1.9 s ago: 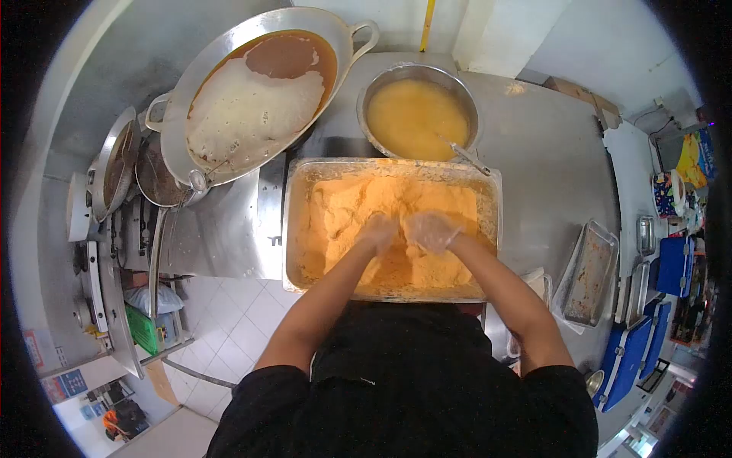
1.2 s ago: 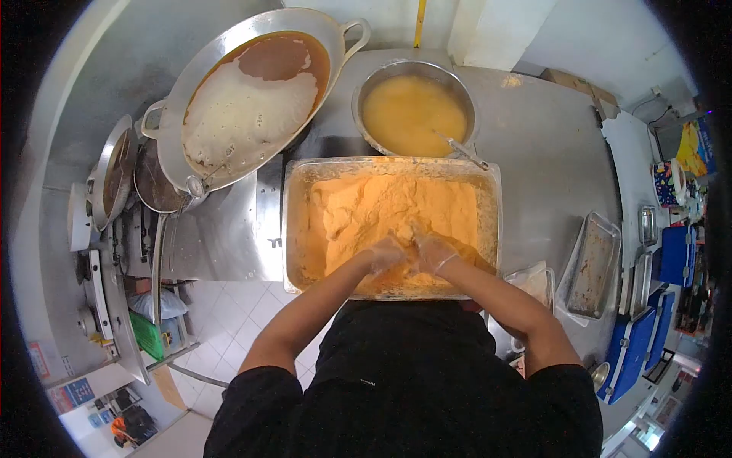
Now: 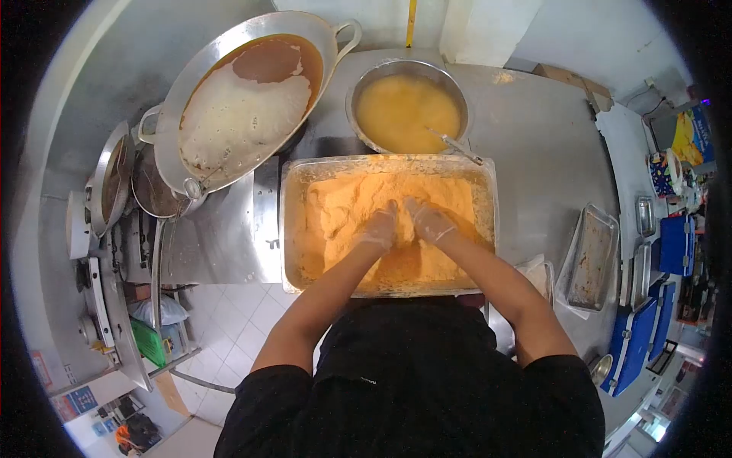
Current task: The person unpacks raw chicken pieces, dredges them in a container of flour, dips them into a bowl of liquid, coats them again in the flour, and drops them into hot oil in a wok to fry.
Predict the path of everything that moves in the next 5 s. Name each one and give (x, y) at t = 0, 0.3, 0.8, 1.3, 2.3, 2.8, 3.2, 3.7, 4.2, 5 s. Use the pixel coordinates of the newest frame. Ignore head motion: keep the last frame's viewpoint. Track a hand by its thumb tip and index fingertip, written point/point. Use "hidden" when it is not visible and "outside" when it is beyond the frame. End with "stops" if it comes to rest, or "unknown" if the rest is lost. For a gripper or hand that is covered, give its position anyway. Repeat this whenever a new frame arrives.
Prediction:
flour-coated chicken pieces: (401, 223) (406, 238) (410, 228) (409, 230) (407, 233) (404, 249) (402, 245) hidden hidden hidden
left hand: (389, 224)/(387, 203) (408, 247)/(401, 231) (396, 227)/(389, 216) (386, 249)/(391, 228) (397, 228)/(392, 214) (394, 243)/(388, 234) (387, 248)/(392, 222) (396, 233)/(395, 209) (374, 220)/(363, 208) (385, 221)/(377, 206)
right hand: (410, 231)/(411, 207) (424, 254)/(416, 228) (427, 218)/(423, 200) (420, 258)/(411, 232) (423, 230)/(422, 195) (418, 265)/(418, 229) (416, 258)/(412, 219) (410, 223)/(414, 193) (413, 224)/(417, 202) (414, 228)/(411, 197)

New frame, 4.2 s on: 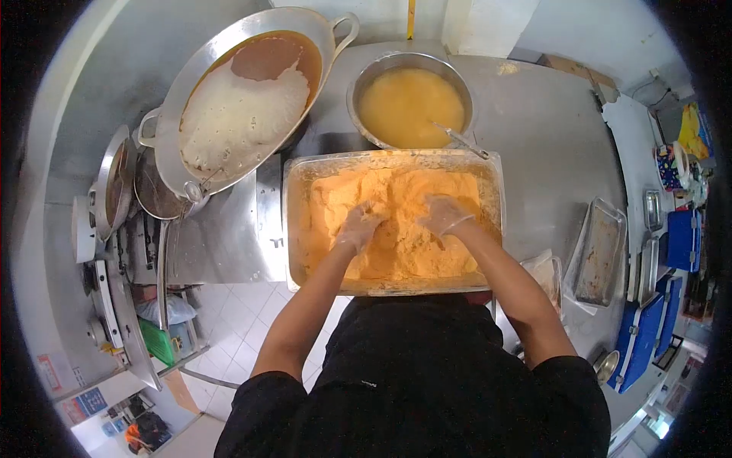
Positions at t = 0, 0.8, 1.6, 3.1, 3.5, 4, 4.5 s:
flour-coated chicken pieces: hidden hidden (402, 224) hidden hidden hidden (386, 224)
left hand: (378, 217)/(368, 204) (390, 218)/(382, 202) (395, 227)/(393, 212) (374, 210)/(360, 181) (386, 217)/(379, 201) (358, 194)/(339, 187) (385, 223)/(369, 208)
right hand: (418, 220)/(422, 198) (419, 224)/(416, 192) (407, 246)/(405, 205) (432, 225)/(427, 211) (439, 205)/(434, 196) (388, 197)/(402, 179) (391, 243)/(397, 207)

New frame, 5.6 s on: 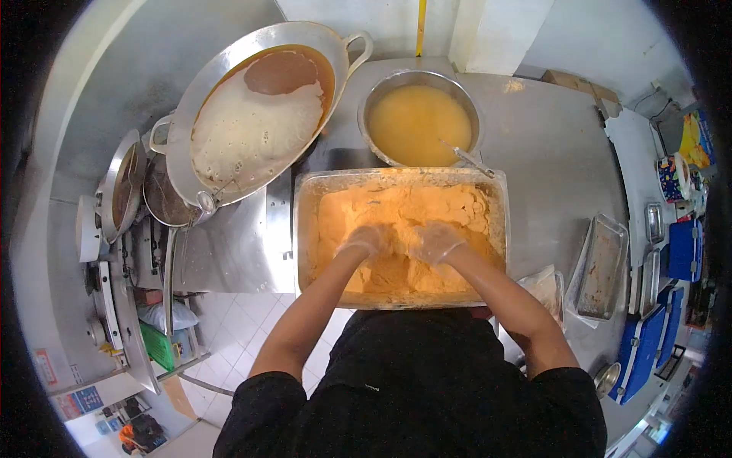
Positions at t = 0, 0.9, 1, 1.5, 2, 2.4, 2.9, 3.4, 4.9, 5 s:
flour-coated chicken pieces: (400, 238) (403, 229) (404, 228) (402, 233) (405, 230) (408, 227) (419, 235) (417, 238) (411, 109) (426, 117)
left hand: (391, 239)/(385, 232) (392, 250)/(384, 217) (395, 251)/(383, 209) (396, 235)/(392, 221) (400, 244)/(395, 243) (387, 234)/(378, 213) (409, 235)/(409, 219) (408, 232)/(408, 226) (350, 266)/(337, 251) (349, 266)/(336, 252)
right hand: (413, 252)/(420, 225) (424, 227)/(424, 211) (414, 226)/(411, 206) (412, 246)/(412, 236) (417, 249)/(416, 243) (430, 233)/(426, 215) (427, 237)/(426, 226) (430, 252)/(429, 234) (427, 116)/(425, 112) (441, 135)/(441, 131)

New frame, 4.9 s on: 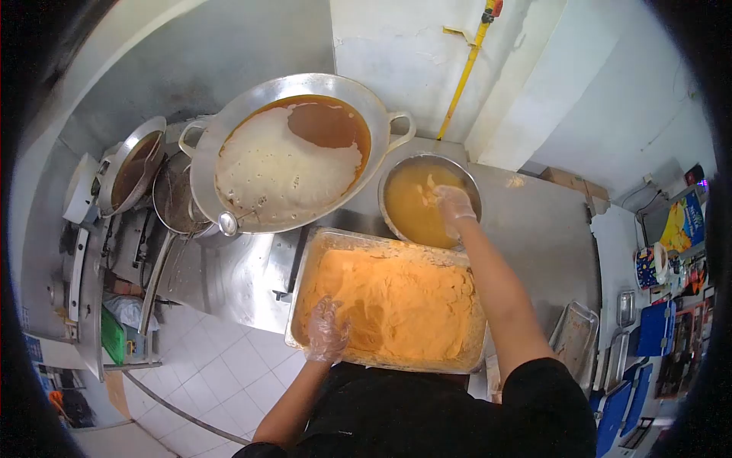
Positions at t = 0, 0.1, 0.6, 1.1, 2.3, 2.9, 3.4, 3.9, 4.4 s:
metal wire strainer with handle: hidden hidden (456, 213) hidden (429, 279) (439, 244) (416, 243) stops
flour-coated chicken pieces: (430, 192) (442, 203) (442, 203) hidden (417, 274) (387, 301) (387, 301) hidden hidden
left hand: (347, 320)/(339, 305) (345, 320)/(338, 306) (353, 324)/(347, 309) (392, 358)/(394, 345) (342, 321)/(335, 307) (346, 330)/(333, 315) (370, 337)/(373, 330) (377, 300)/(375, 283) (365, 286)/(363, 270)
right hand: (440, 201)/(439, 196) (449, 221)/(449, 216) (471, 233)/(471, 228) (462, 239)/(466, 237) (469, 320)/(472, 313) (445, 288)/(447, 282) (408, 348)/(429, 329) (398, 312)/(412, 286) (393, 283)/(395, 280)

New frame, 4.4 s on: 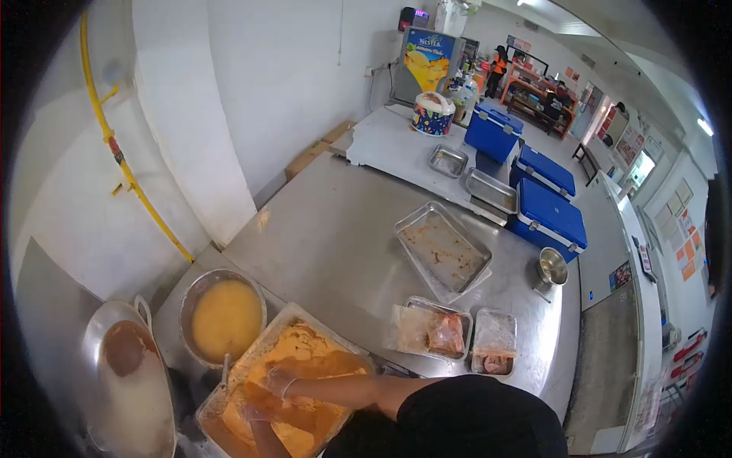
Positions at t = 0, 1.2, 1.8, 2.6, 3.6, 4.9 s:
left hand: (269, 403)/(257, 394) (269, 392)/(262, 385) (262, 395)/(267, 389) (289, 413)/(282, 404) (298, 432)/(291, 421) (277, 414)/(272, 417)
right hand: (269, 386)/(270, 381) (274, 411)/(277, 402) (294, 407)/(290, 385) (295, 422)/(293, 398) (303, 423)/(286, 410) (283, 404)/(283, 398)

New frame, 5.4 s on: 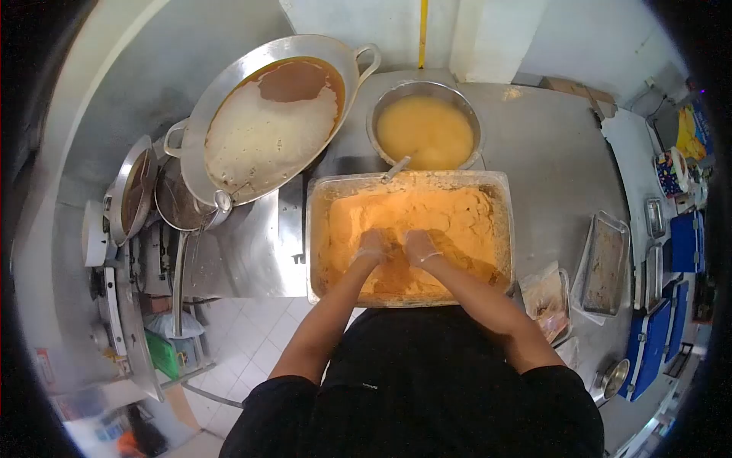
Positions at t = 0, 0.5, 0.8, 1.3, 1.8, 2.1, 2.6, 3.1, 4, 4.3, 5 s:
flour-coated chicken pieces: (395, 240) (399, 240) (399, 235) (393, 239) (402, 239) (399, 238) (395, 237) (398, 233) (399, 232) (399, 234) (415, 254)
left hand: (391, 248)/(385, 243) (398, 244)/(392, 242) (396, 233)/(382, 228) (393, 242)/(385, 242) (394, 249)/(384, 235) (391, 276)/(386, 267) (386, 237)/(385, 236) (393, 232)/(388, 231) (388, 228)/(386, 228) (395, 238)/(388, 236) (409, 262)/(408, 256)
right hand: (406, 249)/(408, 246) (409, 239)/(410, 237) (410, 239)/(416, 231) (403, 248)/(408, 247) (415, 250)/(419, 244) (400, 281)/(410, 266) (399, 240)/(404, 239) (404, 235)/(408, 235) (406, 232)/(410, 233) (409, 238)/(413, 237) (426, 262)/(429, 255)

